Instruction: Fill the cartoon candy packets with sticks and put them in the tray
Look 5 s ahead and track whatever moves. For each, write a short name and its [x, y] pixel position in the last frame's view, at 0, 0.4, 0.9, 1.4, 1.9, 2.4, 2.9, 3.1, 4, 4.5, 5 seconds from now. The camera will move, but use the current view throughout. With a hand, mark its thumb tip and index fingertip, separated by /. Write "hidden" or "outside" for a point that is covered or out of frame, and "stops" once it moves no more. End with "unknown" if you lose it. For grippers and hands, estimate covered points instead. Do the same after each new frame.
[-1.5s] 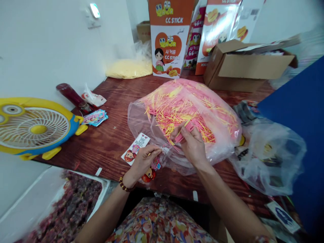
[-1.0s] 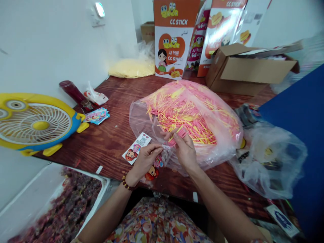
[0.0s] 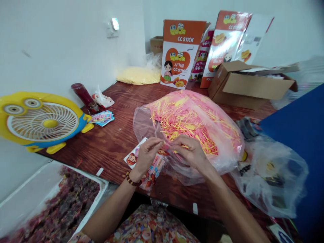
bunch of pink and yellow sticks: [161, 154] [161, 148] [159, 148] [158, 150] [159, 151] [158, 151] [157, 152] [157, 151] [152, 157] [156, 160] [156, 160]
left hand: [164, 144]/[168, 144] [160, 140]/[163, 140] [163, 148]/[163, 147] [162, 150]/[162, 149] [162, 151]/[164, 149] [162, 151]/[163, 150] [161, 151]/[162, 152] [161, 152]/[162, 151] [149, 150]/[150, 148] [144, 152]/[144, 146] [140, 144]/[137, 141]
right hand: [171, 144]/[173, 148] [169, 139]/[171, 142] [165, 141]/[168, 144] [165, 137]/[165, 143] [164, 140]/[167, 146] [165, 143]/[171, 147] [163, 141]/[163, 144] [162, 142]/[161, 144] [153, 145]/[159, 150] [169, 152]/[169, 156] [209, 135]/[208, 137]

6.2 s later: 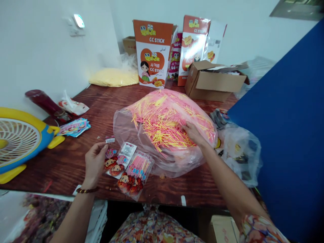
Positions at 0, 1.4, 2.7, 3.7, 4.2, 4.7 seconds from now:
cartoon candy packet: [110, 157] [135, 180] [136, 173] stops
bunch of pink and yellow sticks: [181, 128] [148, 152] [145, 153] [138, 163] stops
left hand: [108, 146]/[108, 144] [143, 162]/[141, 167] [141, 155]/[143, 156] [132, 157]/[134, 156] [125, 156]/[125, 151] [123, 154]/[119, 150]
right hand: [180, 124]/[182, 128] [148, 155]/[149, 159] [146, 146]/[142, 139] [145, 156]/[146, 162] [184, 133]/[182, 136] [184, 130]/[181, 128]

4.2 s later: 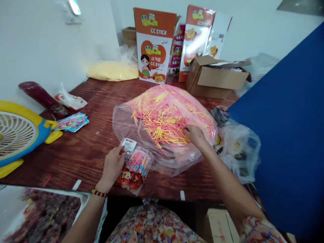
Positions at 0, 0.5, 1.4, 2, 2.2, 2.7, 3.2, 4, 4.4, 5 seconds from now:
cartoon candy packet: hidden hidden [120, 155] [116, 156] [113, 155] [108, 153] [107, 154] [110, 155] [114, 155] [114, 157]
left hand: [125, 152]/[125, 147] [123, 150]/[119, 146] [119, 148]/[118, 147] [114, 147]/[113, 146] [112, 147]/[111, 146] [106, 145]/[104, 143] [106, 145]/[105, 144] [110, 146]/[108, 144] [114, 145]/[111, 143] [113, 147]/[111, 145]
right hand: [185, 130]/[182, 133] [184, 127]/[181, 125] [181, 124]/[179, 123] [180, 121]/[181, 125] [181, 122]/[183, 125] [179, 119]/[184, 125] [160, 149]/[159, 151] [175, 129]/[174, 129] [176, 131]/[173, 132] unknown

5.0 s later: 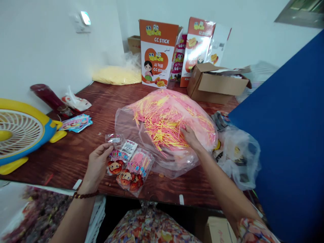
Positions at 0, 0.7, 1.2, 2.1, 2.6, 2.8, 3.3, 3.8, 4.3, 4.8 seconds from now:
cartoon candy packet: [115, 157] [117, 156] [114, 158] [126, 165] [137, 171] [138, 169] [137, 170] [138, 170] [135, 168] [135, 168]
bunch of pink and yellow sticks: hidden hidden hidden [165, 151] [149, 146] [149, 146] [155, 140] [152, 145] [143, 150] [138, 156]
left hand: [115, 147]/[113, 145] [116, 147]/[115, 145] [114, 147]/[112, 146] [129, 148]/[127, 148] [144, 156]/[142, 160] [143, 157]/[142, 162] [144, 155]/[145, 161] [144, 155]/[146, 157] [141, 148]/[143, 148] [133, 149]/[135, 152]

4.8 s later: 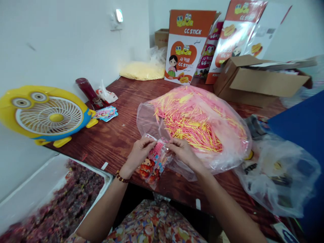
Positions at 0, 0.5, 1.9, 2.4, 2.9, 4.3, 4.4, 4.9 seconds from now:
cartoon candy packet: hidden hidden [137, 148] [136, 146] [140, 152] [161, 166] [161, 165] [163, 166]
bunch of pink and yellow sticks: hidden hidden hidden [208, 128] [182, 149] [181, 142] [187, 139] [186, 141]
left hand: [155, 143]/[157, 147] [143, 143]/[141, 140] [138, 135]/[135, 133] [134, 134]/[131, 132] [140, 139]/[138, 136] [174, 150]/[170, 158] [173, 150]/[172, 157] [174, 151]/[174, 155]
right hand: [165, 145]/[168, 150] [181, 143]/[180, 146] [205, 130]/[204, 132] [205, 128]/[206, 132] [181, 153]/[181, 152] [181, 144]/[182, 147] [187, 138]/[187, 140] [189, 135]/[185, 136]

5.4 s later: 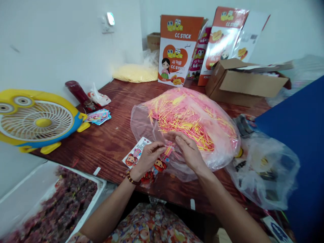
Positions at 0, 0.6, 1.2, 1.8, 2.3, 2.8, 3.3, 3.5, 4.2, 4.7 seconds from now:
cartoon candy packet: [159, 163] [153, 162] [148, 163] [156, 166] stops
cartoon candy packet: hidden hidden hidden hidden hidden hidden [131, 152] [131, 150] [140, 155] [142, 162]
bunch of pink and yellow sticks: [169, 151] [162, 146] [157, 148] [155, 158] stops
bunch of pink and yellow sticks: hidden hidden hidden hidden hidden hidden hidden hidden [203, 130] [192, 143]
left hand: [166, 148]/[167, 149] [162, 141]/[163, 141] [154, 142]/[156, 143] [140, 145]/[136, 143] [138, 144]/[135, 141] [135, 141]/[135, 144] [131, 139]/[132, 138] [129, 137]/[129, 135] [140, 141]/[137, 138] [141, 145]/[139, 142]
right hand: [175, 137]/[168, 135] [168, 143]/[169, 142] [163, 145]/[164, 149] [171, 149]/[170, 151] [204, 141]/[203, 144] [195, 139]/[195, 139] [196, 137]/[195, 137] [195, 136]/[195, 137] [201, 128]/[202, 133] [188, 142]/[188, 143]

